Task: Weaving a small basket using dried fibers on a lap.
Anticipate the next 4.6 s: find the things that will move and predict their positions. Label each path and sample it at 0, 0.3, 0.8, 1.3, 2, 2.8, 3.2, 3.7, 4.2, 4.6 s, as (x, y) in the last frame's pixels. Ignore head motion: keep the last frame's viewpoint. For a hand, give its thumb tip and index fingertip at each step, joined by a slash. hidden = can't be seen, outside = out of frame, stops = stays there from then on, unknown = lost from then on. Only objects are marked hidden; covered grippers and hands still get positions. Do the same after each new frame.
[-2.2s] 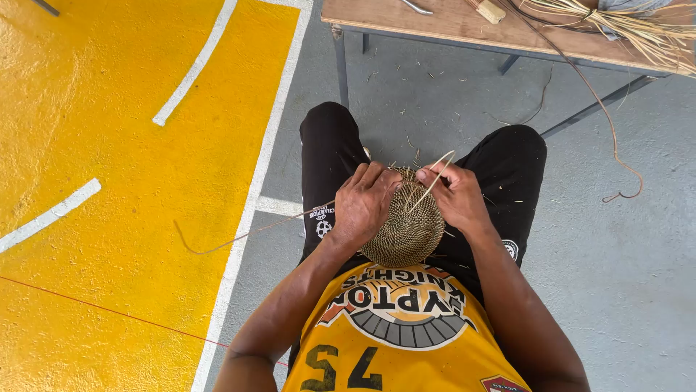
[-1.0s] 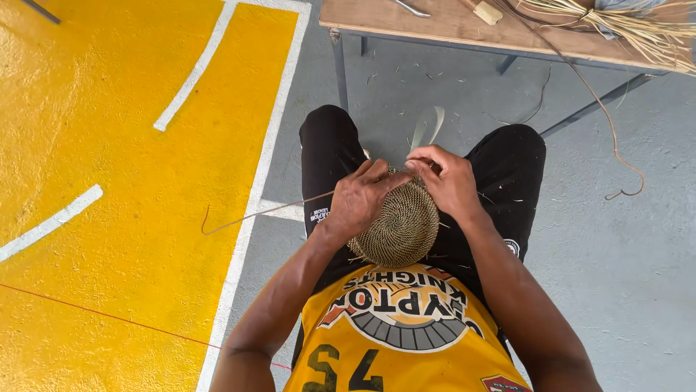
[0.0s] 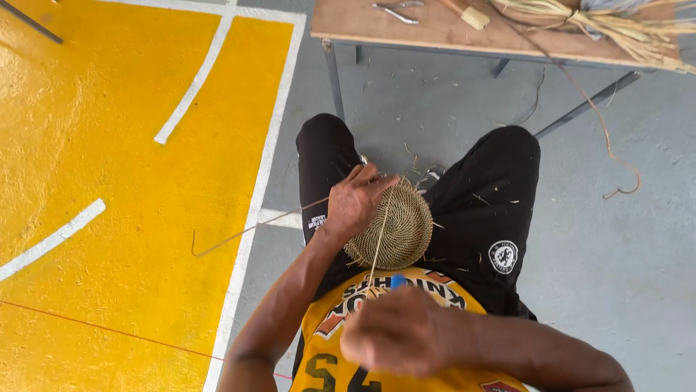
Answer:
pale weaving fiber strand: (380, 240) (383, 220) (441, 216) (437, 217) (426, 199) (428, 148) (408, 141) (405, 152) (387, 205) (394, 204)
long brown reed: (252, 226) (248, 238) (238, 235) (234, 230) (249, 237) (251, 231) (267, 228) (268, 228) (263, 227) (246, 233)
right hand: (351, 334)/(353, 329) (432, 194)/(424, 187) (411, 178)/(412, 171) (408, 184)/(410, 175) (403, 181)/(408, 153) (408, 180)/(409, 179) (400, 197)/(404, 194) (398, 205)/(403, 188) (379, 238)/(377, 226) (401, 183)/(393, 173)

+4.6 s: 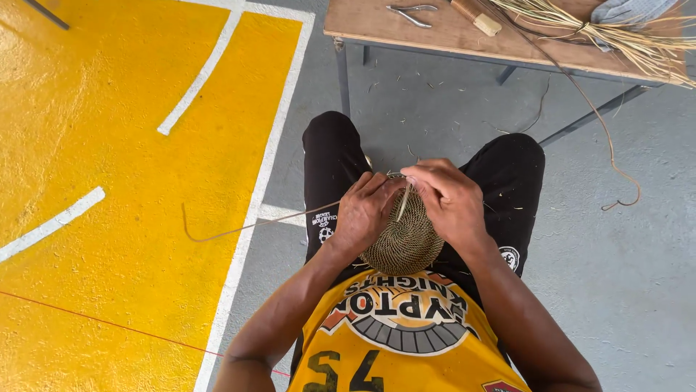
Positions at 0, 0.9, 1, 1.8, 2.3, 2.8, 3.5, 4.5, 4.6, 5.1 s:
pale weaving fiber strand: (403, 201) (419, 195) (423, 192) (425, 191) (411, 183) (410, 189) (429, 150) (414, 159) (421, 164) (413, 195)
long brown reed: (252, 225) (250, 235) (252, 233) (257, 222) (255, 230) (263, 235) (269, 232) (250, 240) (265, 245) (244, 234)
right hand: (411, 181)/(404, 170) (412, 182)/(414, 173) (411, 181)/(411, 169) (408, 186)/(405, 171) (430, 177)/(434, 159) (388, 237)/(387, 214) (425, 142)/(417, 135) (394, 225)/(401, 214) (396, 213)/(400, 193) (423, 200)/(433, 175)

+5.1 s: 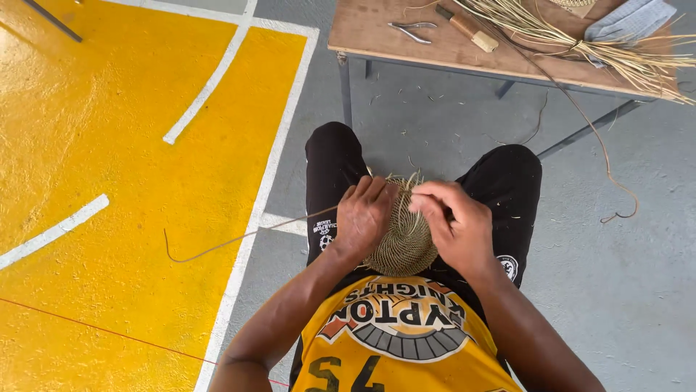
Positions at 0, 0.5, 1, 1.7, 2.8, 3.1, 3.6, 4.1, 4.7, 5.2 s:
pale weaving fiber strand: (407, 196) (423, 207) (423, 207) (424, 207) (417, 199) (406, 190) (408, 197) (398, 209) (421, 153) (390, 198)
long brown reed: (241, 236) (254, 247) (247, 243) (244, 247) (236, 248) (245, 250) (241, 254) (242, 248) (248, 244) (252, 253)
right hand: (417, 200)/(426, 176) (419, 185)/(419, 177) (416, 183)/(415, 175) (416, 183)/(415, 175) (402, 187)/(403, 186) (428, 180)/(428, 172) (387, 239)/(388, 223) (405, 242)/(392, 237) (399, 196)/(403, 191) (384, 229)/(384, 228)

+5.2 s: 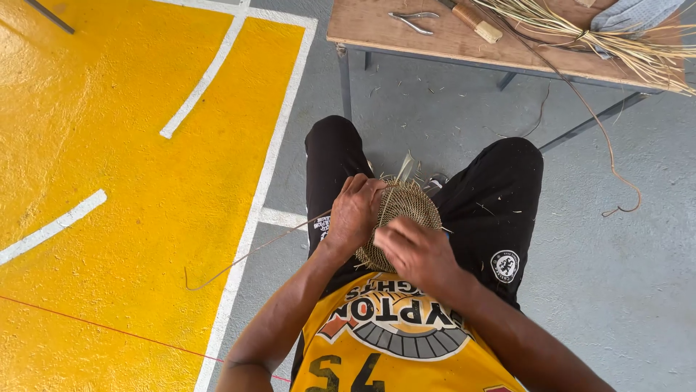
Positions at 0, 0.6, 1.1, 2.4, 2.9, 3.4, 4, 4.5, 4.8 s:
small woven basket: (398, 223) (396, 223) (405, 230) (400, 229) (397, 227) (395, 232) (397, 227) (394, 207) (386, 183)
blue-handled awl: hidden hidden hidden hidden hidden (465, 218) (462, 245) (460, 275) hidden
pale weaving fiber strand: (390, 198) (384, 220) (425, 208) (411, 193) (412, 188) (415, 155) (405, 172) (391, 229) (429, 147)
long brown reed: (250, 254) (236, 250) (224, 242) (241, 250) (243, 243) (240, 249) (245, 243) (250, 242) (245, 179)
left hand: (381, 191)/(380, 186) (381, 187)/(376, 189) (394, 201)/(392, 193) (389, 198)/(387, 191) (384, 200)/(385, 192) (383, 196)/(386, 188) (384, 194)/(383, 190) (368, 173)/(363, 172) (360, 168)/(368, 156)
right hand: (384, 229)/(383, 229) (393, 265)/(392, 245) (406, 182)/(406, 172) (420, 193)/(419, 185) (403, 218)/(406, 212) (398, 203)/(401, 193) (391, 220)/(385, 212) (401, 301)/(393, 294) (443, 198)/(450, 166)

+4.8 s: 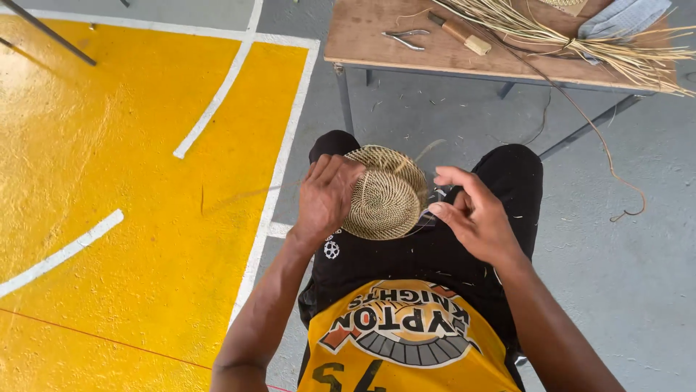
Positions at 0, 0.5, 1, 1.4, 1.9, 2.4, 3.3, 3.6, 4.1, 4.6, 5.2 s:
small woven basket: (380, 193) (374, 206) (374, 213) (375, 215) (375, 217) (377, 218) (376, 219) (376, 219) (383, 210) (393, 192) (401, 188)
blue-handled awl: hidden hidden hidden hidden hidden hidden hidden hidden hidden (437, 254) (455, 249)
pale weaving fiber strand: (419, 156) (350, 257) (349, 263) (354, 264) (355, 266) (357, 268) (357, 269) (356, 270) (360, 263) (381, 257) (410, 258)
long brown reed: (245, 195) (199, 124) (216, 116) (216, 125) (215, 124) (205, 135) (246, 151) (261, 157) (284, 165) (266, 162) (227, 145)
left hand: (354, 179)/(361, 167) (361, 221)/(341, 198) (357, 231)/(334, 201) (339, 221)/(315, 196) (322, 214)/(302, 192) (325, 219)/(311, 202) (328, 225)/(323, 213) (333, 226)/(328, 217) (340, 212)/(336, 202) (359, 177)/(357, 165) (372, 165)/(376, 146)
right hand: (435, 205)/(440, 173) (397, 246)/(403, 213) (402, 252)/(409, 224) (406, 254)/(412, 226) (407, 257)/(412, 228) (411, 257)/(415, 232) (411, 258)/(414, 233) (410, 258)/(412, 235) (413, 250)/(417, 225) (424, 222)/(437, 192) (437, 209)/(446, 182)

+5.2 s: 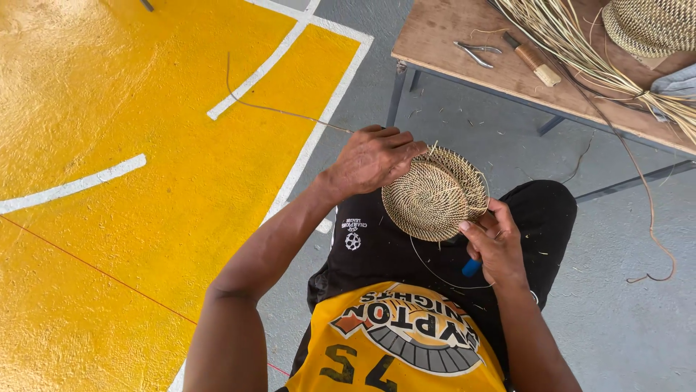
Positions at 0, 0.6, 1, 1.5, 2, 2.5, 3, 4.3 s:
small woven basket: (434, 194) (431, 203) (418, 199) (428, 190) (409, 185) (397, 199) (413, 204) (464, 226)
blue-handled awl: (472, 266) (475, 272) (452, 279) (469, 229) (485, 180) (501, 131) hidden (535, 50)
wooden-handled knife: (533, 61) (533, 61) (533, 61) (533, 61) (533, 61) (533, 61) (504, 52) (525, 228)
pale weaving fiber strand: (424, 265) (448, 257) (399, 262) (395, 257) (427, 250) (394, 261) (410, 271) (466, 297)
long brown reed: (276, 110) (264, 133) (247, 173) (431, 106) (382, 62) (363, 82) (393, 87) (478, 95)
left hand: (414, 164)/(423, 146) (421, 162)/(433, 149) (425, 152)/(429, 139) (433, 152)/(418, 145) (423, 167)/(424, 154) (394, 175)/(403, 170) (418, 189)/(428, 183) (497, 232)/(505, 233)
right hand: (463, 223)/(477, 199) (469, 225)/(477, 206) (434, 230)/(449, 212) (428, 232)/(445, 222) (430, 249)/(455, 217) (505, 153)/(507, 142) (518, 39)/(520, 36) (507, 240)/(532, 245)

